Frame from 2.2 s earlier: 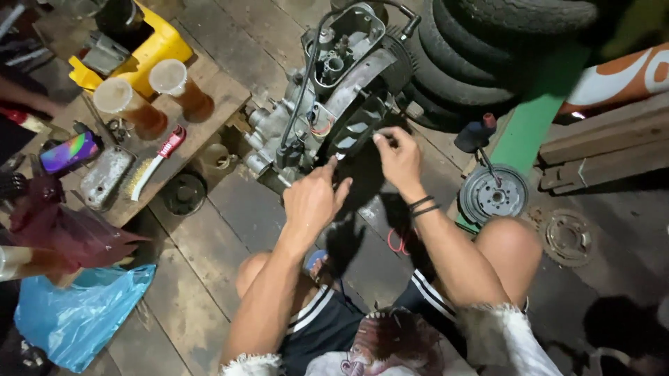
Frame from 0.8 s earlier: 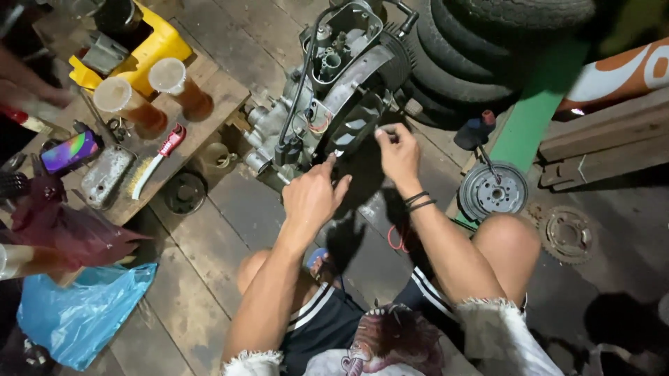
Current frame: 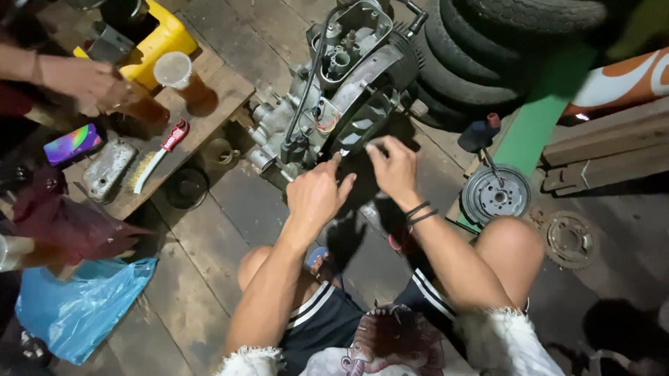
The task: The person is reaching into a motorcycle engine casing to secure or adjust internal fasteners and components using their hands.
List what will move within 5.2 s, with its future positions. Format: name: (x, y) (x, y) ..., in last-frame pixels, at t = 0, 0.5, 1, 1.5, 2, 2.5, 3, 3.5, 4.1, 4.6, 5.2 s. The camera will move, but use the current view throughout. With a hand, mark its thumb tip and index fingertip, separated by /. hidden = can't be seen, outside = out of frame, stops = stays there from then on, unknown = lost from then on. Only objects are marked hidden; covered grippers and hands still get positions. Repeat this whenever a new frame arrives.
small metal hand tool: (380, 150) (385, 139) (379, 131) (379, 124) (421, 122) (376, 126) (399, 134) (378, 125) (384, 123) stops
finned engine flywheel: (361, 124) (358, 123) (356, 131) (355, 133) (347, 130) (351, 134) stops
left hand: (349, 180)/(336, 158) (348, 173)/(340, 161) (357, 177)/(345, 173) (359, 181)/(349, 180) (356, 181)/(359, 171) (361, 189)/(360, 173) (358, 197)/(356, 175) (360, 198)/(356, 174) (360, 198)/(356, 173) (359, 198)/(356, 174) (359, 193)/(353, 169)
right hand: (369, 149)/(371, 148) (389, 149)/(386, 135) (381, 135)/(385, 133) (383, 130)/(387, 126) (432, 132)/(437, 117) (380, 133)/(385, 125) (409, 142)/(419, 134) (390, 129)/(390, 124) (394, 131)/(401, 135) stops

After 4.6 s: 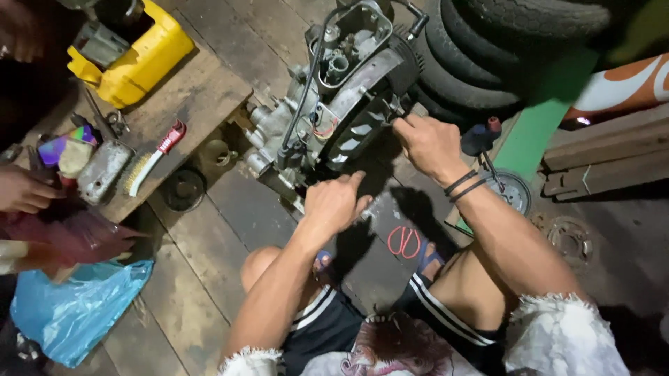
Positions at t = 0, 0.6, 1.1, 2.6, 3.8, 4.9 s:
right hand: (400, 129)/(407, 134) (400, 134)/(407, 138) (401, 131)/(408, 134) (387, 132)/(390, 133) (395, 141)/(393, 129) (390, 134)/(396, 129)

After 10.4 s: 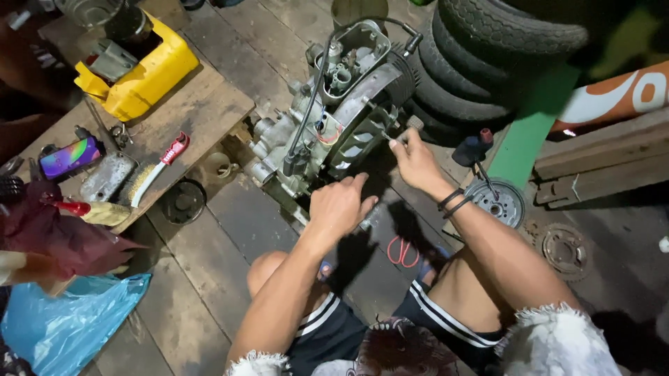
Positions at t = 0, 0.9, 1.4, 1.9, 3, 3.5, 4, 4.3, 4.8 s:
small metal hand tool: (389, 138) (389, 140) (386, 139) (386, 138) (412, 135) (398, 139) (393, 130) (400, 120) (398, 160)
right hand: (393, 145)/(399, 147) (394, 147)/(399, 147) (387, 143)/(392, 145) (386, 142)/(393, 144) (427, 149)/(428, 144) (409, 147)/(415, 146) (403, 141)/(412, 142) (412, 127)/(415, 132) (408, 162)/(414, 160)

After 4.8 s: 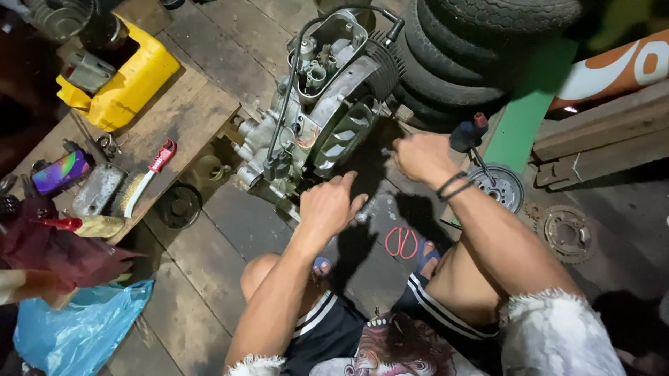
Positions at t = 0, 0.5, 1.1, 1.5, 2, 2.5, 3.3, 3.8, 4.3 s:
small metal hand tool: (389, 153) (393, 144) (370, 133) (369, 132) (365, 130) (379, 127) (366, 132) (374, 126) (372, 126)
left hand: (360, 197)/(352, 175) (353, 196)/(345, 174) (350, 190)/(339, 169) (350, 192)/(340, 173) (329, 43)/outside (338, 197)/(336, 182) (343, 187)/(336, 179) (345, 186)/(336, 174) (346, 188)/(334, 172)
right hand: (399, 154)/(405, 152) (405, 148)/(412, 149) (381, 140)/(390, 138) (376, 134)/(384, 134) (377, 136)/(382, 135) (394, 131)/(402, 128) (363, 139)/(378, 136) (374, 128)/(390, 136) (372, 131)/(386, 131)

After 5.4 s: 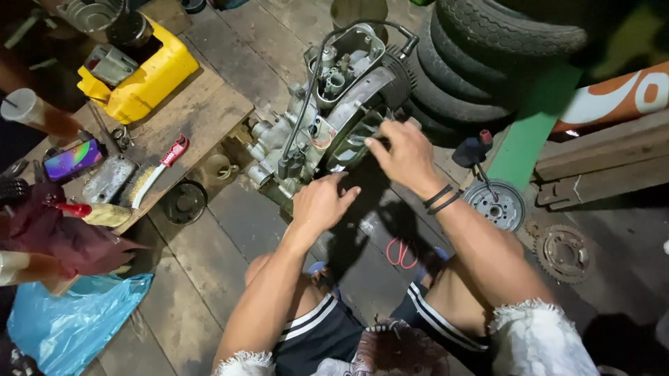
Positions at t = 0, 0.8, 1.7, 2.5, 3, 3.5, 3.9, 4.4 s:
small metal hand tool: (375, 138) (378, 134) (384, 136) (391, 132) (396, 138) (398, 139) (401, 158) (400, 134)
left hand: (354, 193)/(344, 179) (354, 193)/(345, 178) (356, 195)/(346, 178) (355, 176)/(348, 167) (356, 178)/(351, 167) (353, 175)/(350, 165) (354, 174)/(351, 164) (356, 167)/(355, 160)
right hand: (370, 144)/(385, 142) (374, 142)/(381, 141) (382, 141)/(391, 144) (403, 141)/(415, 145) (409, 140)/(421, 144) (414, 144)/(422, 143) (413, 157)/(417, 158) (411, 141)/(412, 136)

